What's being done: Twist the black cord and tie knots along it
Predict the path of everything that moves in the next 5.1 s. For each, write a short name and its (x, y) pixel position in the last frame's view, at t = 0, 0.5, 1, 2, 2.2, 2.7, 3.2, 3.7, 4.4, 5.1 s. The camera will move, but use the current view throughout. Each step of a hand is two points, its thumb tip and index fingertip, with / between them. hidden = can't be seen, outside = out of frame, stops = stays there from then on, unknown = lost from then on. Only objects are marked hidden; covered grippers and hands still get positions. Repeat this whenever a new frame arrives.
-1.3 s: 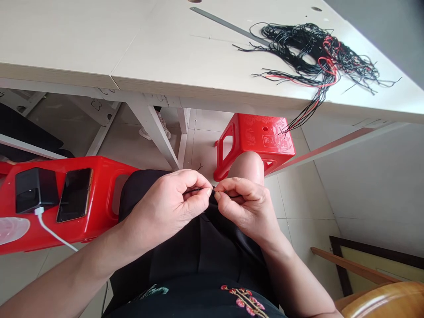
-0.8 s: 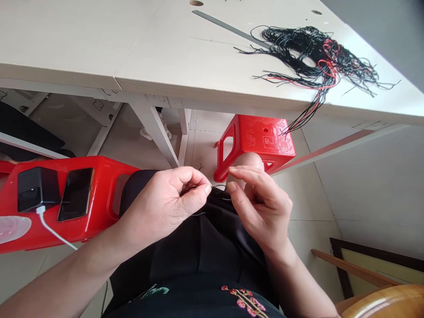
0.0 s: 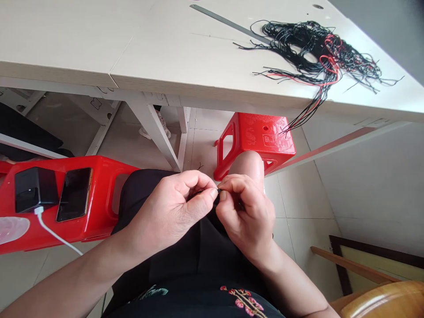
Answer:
short black cord: (217, 189) (212, 183) (214, 191) (213, 191) (212, 191) (213, 191) (214, 194) (218, 200) stops
left hand: (215, 190)/(214, 201) (213, 187)/(213, 184) (207, 196)/(210, 201) (207, 200)/(208, 191) (206, 193)/(208, 190) (208, 194)/(205, 180) (211, 196)/(206, 185) (218, 201)/(207, 190) (208, 194)/(214, 200) (209, 197)/(214, 205)
right hand: (226, 190)/(221, 196) (221, 191)/(214, 192) (217, 197)/(216, 196) (218, 195)/(216, 197) (217, 197)/(216, 199) (224, 194)/(219, 203) (222, 195)/(216, 202) (227, 196)/(222, 209) (224, 191)/(222, 205) (224, 195)/(222, 208)

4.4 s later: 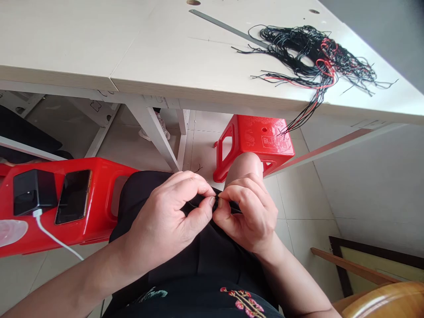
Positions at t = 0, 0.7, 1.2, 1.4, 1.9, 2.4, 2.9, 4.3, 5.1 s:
short black cord: (217, 198) (217, 199) (216, 200) (214, 201) (214, 200) (214, 206) (223, 211) (218, 199) (221, 205)
left hand: (207, 196)/(213, 202) (208, 199)/(213, 207) (209, 199)/(209, 213) (206, 200)/(204, 215) (206, 206)/(204, 214) (205, 208)/(205, 218) (217, 214)/(215, 221) (215, 205)/(211, 212) (212, 204)/(209, 217)
right hand: (223, 193)/(221, 207) (222, 197)/(221, 210) (219, 200)/(218, 211) (217, 202)/(217, 214) (223, 198)/(218, 209) (215, 207)/(217, 215) (230, 206)/(228, 220) (227, 198)/(223, 208) (227, 208)/(229, 219)

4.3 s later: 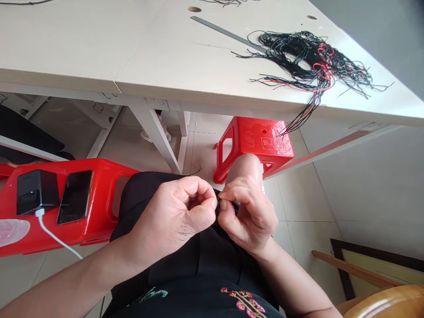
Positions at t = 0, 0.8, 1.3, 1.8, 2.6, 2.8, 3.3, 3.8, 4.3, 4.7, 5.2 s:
left hand: (214, 203)/(211, 210) (212, 202)/(209, 215) (210, 195)/(216, 199) (212, 196)/(210, 205) (212, 193)/(212, 202) (211, 193)/(210, 203) (212, 195)/(213, 203) (208, 194)/(212, 197) (211, 195)/(206, 206) (209, 193)/(205, 208) (209, 192)/(209, 207)
right hand: (227, 196)/(222, 206) (226, 206)/(228, 216) (223, 195)/(226, 200) (218, 198)/(220, 201) (218, 197)/(219, 196) (218, 197)/(219, 193) (216, 196)/(217, 202) (216, 197)/(216, 203) (215, 199)/(215, 199) (222, 201)/(221, 197) (218, 198)/(216, 204)

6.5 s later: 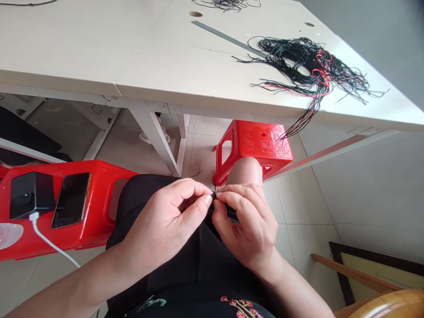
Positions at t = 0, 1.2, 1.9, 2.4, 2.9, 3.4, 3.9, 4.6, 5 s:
short black cord: (214, 195) (218, 201) (216, 198) (214, 198) (211, 201) (209, 200) (207, 201) (211, 197) (211, 199)
left hand: (209, 197)/(213, 204) (209, 206)/(212, 218) (211, 198)/(209, 211) (209, 204)/(210, 208) (204, 208)/(205, 208) (200, 204)/(199, 213) (202, 207)/(200, 215) (207, 201)/(205, 208) (207, 200)/(206, 207)
right hand: (219, 199)/(217, 202) (222, 202)/(218, 214) (221, 202)/(219, 207) (218, 199)/(214, 205) (218, 202)/(216, 210) (212, 199)/(214, 210) (215, 202)/(205, 190) (218, 202)/(211, 183) (214, 199)/(212, 200)

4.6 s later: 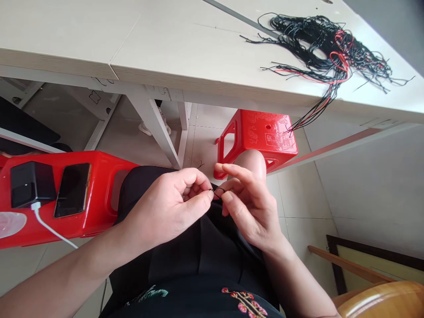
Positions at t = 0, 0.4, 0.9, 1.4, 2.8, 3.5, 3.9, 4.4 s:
short black cord: (215, 190) (214, 191) (214, 192) (217, 189) (214, 191) (216, 193) (218, 194) (220, 199)
left hand: (210, 194)/(208, 201) (211, 193)/(209, 200) (208, 194)/(209, 205) (209, 192)/(210, 203) (212, 191)/(208, 202) (214, 189)/(207, 206) (217, 199)/(216, 199) (218, 206)/(212, 210)
right hand: (222, 195)/(215, 175) (218, 191)/(216, 193) (217, 195)/(216, 197) (227, 192)/(224, 189) (216, 195)/(217, 198) (220, 198)/(217, 196) (222, 193)/(221, 197) (224, 197)/(223, 205)

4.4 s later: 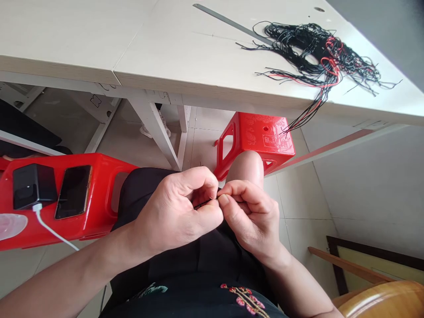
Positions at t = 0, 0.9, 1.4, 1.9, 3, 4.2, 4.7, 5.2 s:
short black cord: (217, 197) (216, 192) (215, 194) (214, 189) (215, 178) (212, 174) (206, 175) (219, 185)
left hand: (215, 203)/(209, 207) (211, 191)/(211, 201) (215, 191)/(208, 203) (215, 193)/(215, 193) (214, 187)/(212, 191) (209, 176)/(205, 182) (202, 170)/(197, 176) (219, 183)/(216, 191)
right hand: (221, 195)/(220, 202) (219, 192)/(220, 195) (219, 196)/(219, 205) (216, 193)/(212, 178) (214, 182)/(215, 188) (228, 176)/(232, 177) (237, 180)/(239, 174) (223, 194)/(218, 173)

